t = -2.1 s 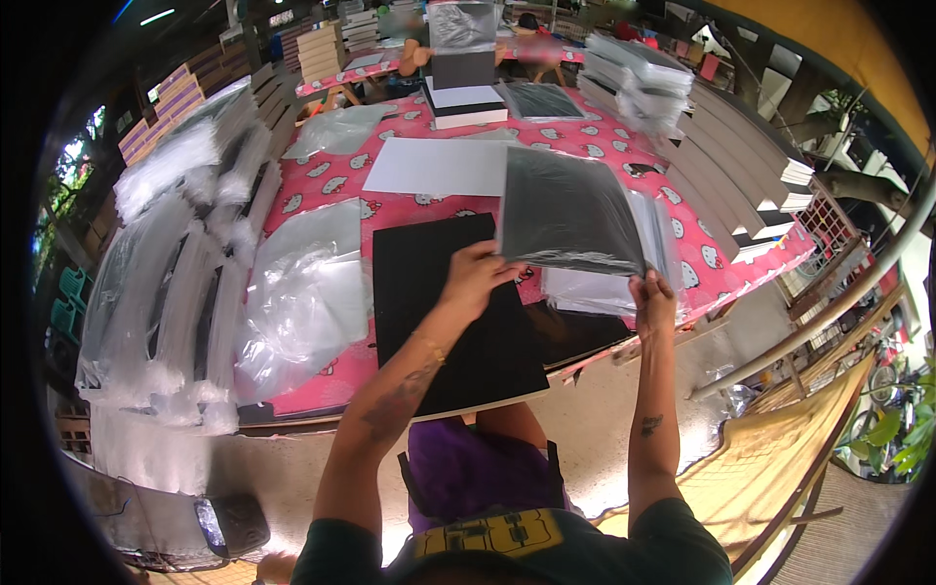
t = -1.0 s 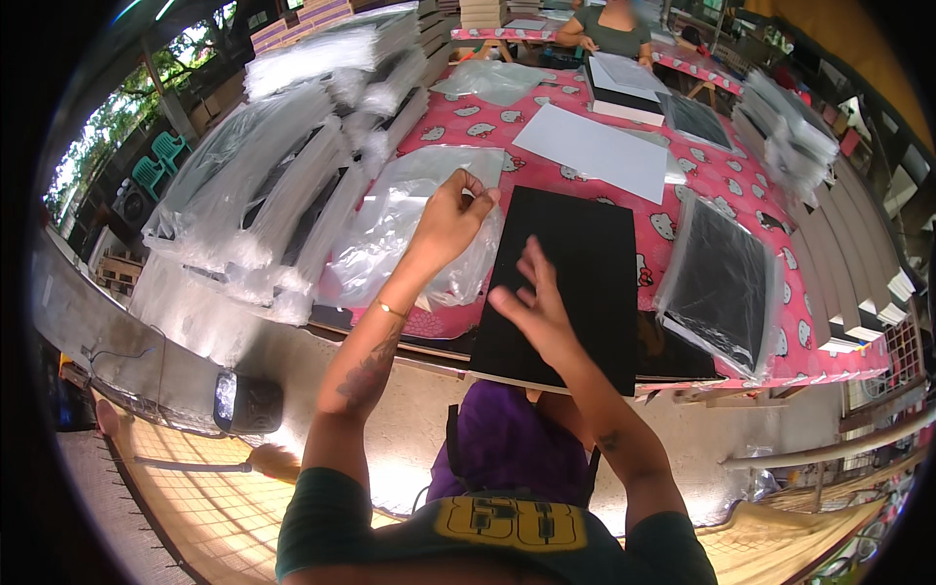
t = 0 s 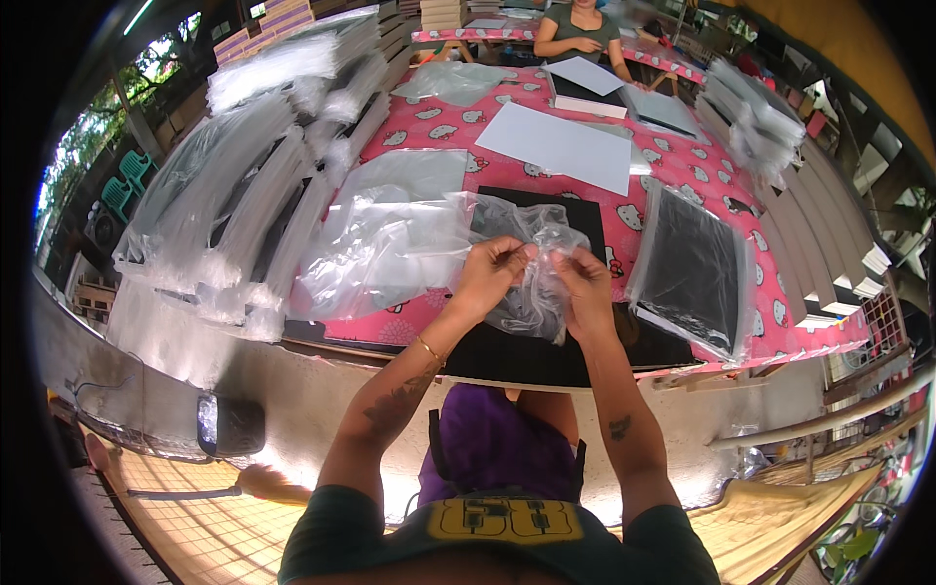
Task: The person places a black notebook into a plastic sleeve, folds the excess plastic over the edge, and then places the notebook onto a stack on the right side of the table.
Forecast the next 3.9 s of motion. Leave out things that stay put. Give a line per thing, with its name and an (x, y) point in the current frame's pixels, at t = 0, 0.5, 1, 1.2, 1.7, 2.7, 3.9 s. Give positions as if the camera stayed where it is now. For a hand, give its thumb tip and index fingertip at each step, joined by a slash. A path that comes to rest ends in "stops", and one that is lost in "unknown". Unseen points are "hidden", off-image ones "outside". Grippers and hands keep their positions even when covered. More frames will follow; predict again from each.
thin black and white notebook: (529, 285) (529, 285) (529, 285) (529, 285) (529, 285) (534, 324) (693, 223)
clear plastic sleeve: (519, 268) (531, 301) (516, 341) (543, 391) (550, 381) (534, 404) (693, 223)
left hand: (523, 248)/(521, 249) (467, 279)/(476, 275) (453, 308)/(450, 304) (498, 335)/(492, 327) (450, 328)/(470, 336) (405, 383)/(413, 354) (583, 279)/(582, 284)
right hand: (564, 256)/(556, 257) (594, 293)/(586, 261) (666, 328)/(641, 305) (628, 387)/(609, 368) (640, 375)/(622, 366) (653, 406)/(657, 393) (737, 296)/(731, 294)

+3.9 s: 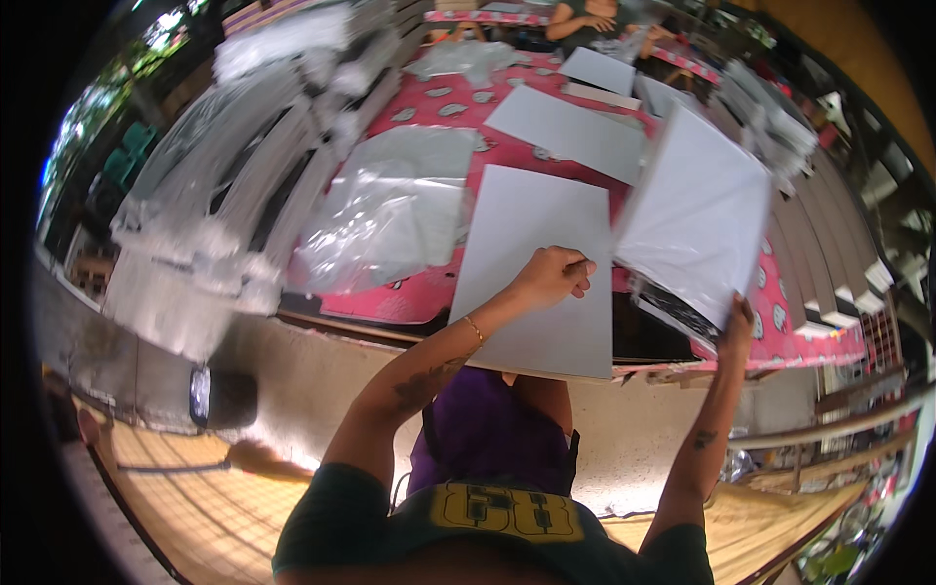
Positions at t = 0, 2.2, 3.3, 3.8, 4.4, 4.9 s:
thin black and white notebook: (696, 216) (702, 257) stops
clear plastic sleeve: (696, 216) (702, 257) stops
clear plastic sleeve: (380, 222) (589, 281) (526, 302) (509, 228) (531, 351) (482, 377)
left hand: (583, 265)/(581, 271) (293, 213)/(304, 211) (448, 280)/(449, 272) (460, 265)/(447, 240) (483, 317)/(487, 326) (411, 377)/(422, 362)
right hand: (737, 293)/(730, 291) (725, 292)/(704, 276) (609, 325)/(595, 292) (609, 304)/(633, 296) (674, 306)/(650, 298) (633, 399)/(615, 370)

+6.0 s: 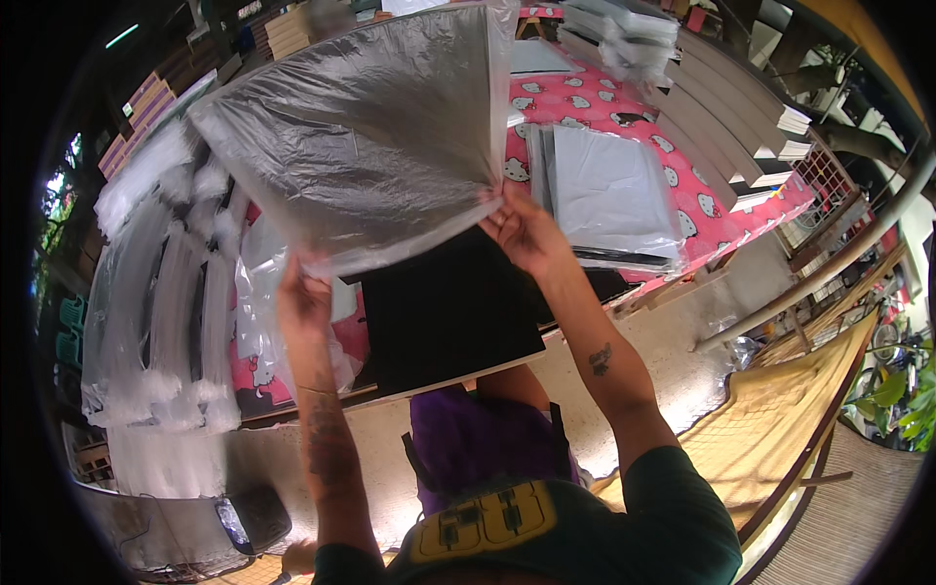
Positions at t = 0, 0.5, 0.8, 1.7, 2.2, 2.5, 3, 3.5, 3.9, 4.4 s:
thin black and white notebook: (373, 139) (387, 150) (500, 103) (616, 195) (591, 193) (579, 202) (550, 213) stops
clear plastic sleeve: (373, 139) (387, 149) (502, 102) (616, 195) (591, 193) (579, 201) (550, 213) stops
clear plastic sleeve: (278, 307) (278, 307) (278, 307) (278, 307) (278, 307) (278, 307) (328, 294) (419, 299) (436, 292) (438, 300)
left hand: (291, 260)/(299, 248) (350, 267)/(348, 260) (425, 208)/(427, 205) (554, 246)/(551, 227) (558, 244)/(550, 234) (353, 323)/(328, 303) (309, 247)/(285, 220) (433, 296)/(418, 281) (362, 303)/(356, 305) (362, 330)/(346, 332)
right hand: (509, 189)/(499, 184) (498, 209)/(494, 205) (595, 170)/(584, 168) (662, 264)/(672, 266) (665, 261)/(673, 255) (651, 262)/(657, 250) (393, 264)/(382, 241) (457, 269)/(447, 266) (497, 281)/(469, 266) (489, 313)/(492, 295)

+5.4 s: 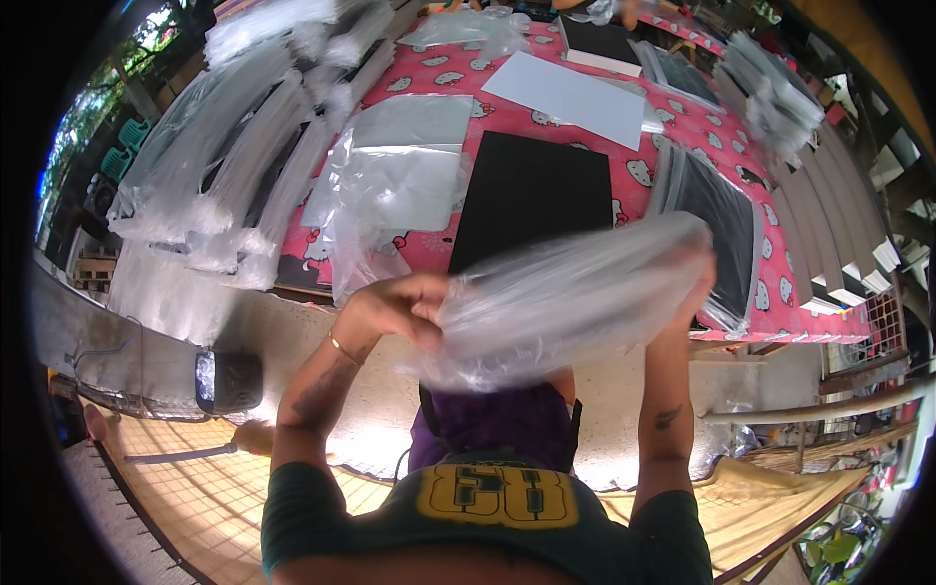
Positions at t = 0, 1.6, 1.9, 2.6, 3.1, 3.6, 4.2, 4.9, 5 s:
thin black and white notebook: (535, 216) (543, 244) (550, 255) (585, 102) (617, 114) (709, 222) (706, 231) stops
clear plastic sleeve: (563, 304) (536, 353) (550, 304) (585, 102) (618, 114) (709, 222) (706, 231) stops
clear plastic sleeve: (380, 208) (380, 208) (380, 208) (380, 208) (380, 208) (380, 208) (371, 229) (427, 188) (470, 189)
left hand: (346, 267)/(418, 224) (450, 343)/(447, 321) (310, 231)/(360, 196) (469, 179)/(473, 175) (547, 162)/(543, 170) (665, 240)/(668, 240) (362, 265)/(365, 232) (454, 194)/(450, 194) (402, 181)/(406, 191)
right hand: (684, 265)/(647, 246) (628, 358)/(636, 333) (758, 299)/(731, 242) (641, 219)/(632, 217) (679, 219)/(670, 220) (748, 305)/(749, 299) (665, 279)/(671, 261) (525, 192)/(511, 194) (577, 193)/(563, 193)

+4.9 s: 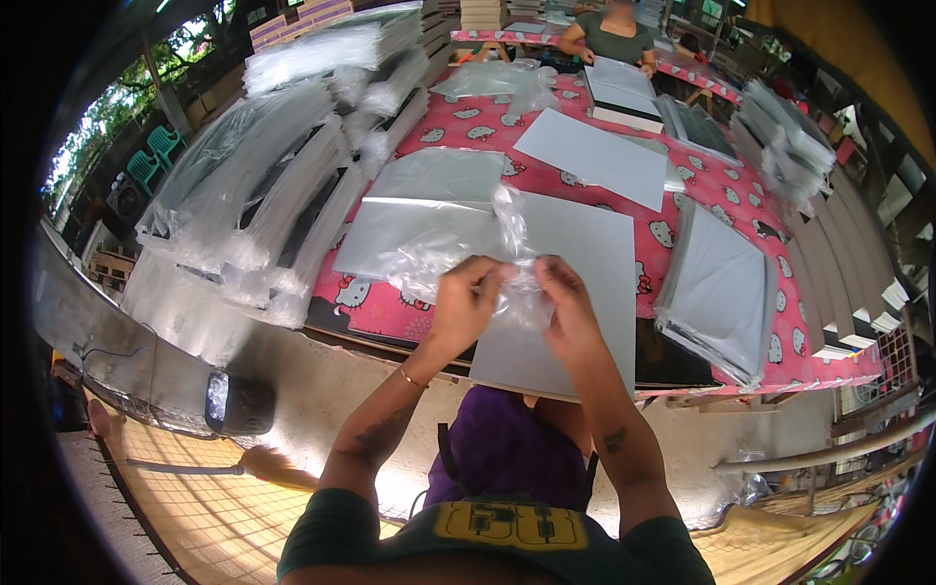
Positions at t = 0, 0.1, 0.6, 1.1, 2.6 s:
clear plastic sleeve: (475, 260) (514, 261) (625, 290) (577, 277) (649, 343)
left hand: (493, 260)/(488, 258) (441, 241)/(444, 251) (414, 267)/(414, 253) (512, 252)/(511, 254) (482, 292)/(509, 311)
right hand: (558, 260)/(545, 260) (606, 260)/(593, 259) (696, 272)/(686, 267) (614, 310)/(614, 284) (647, 383)/(631, 384)

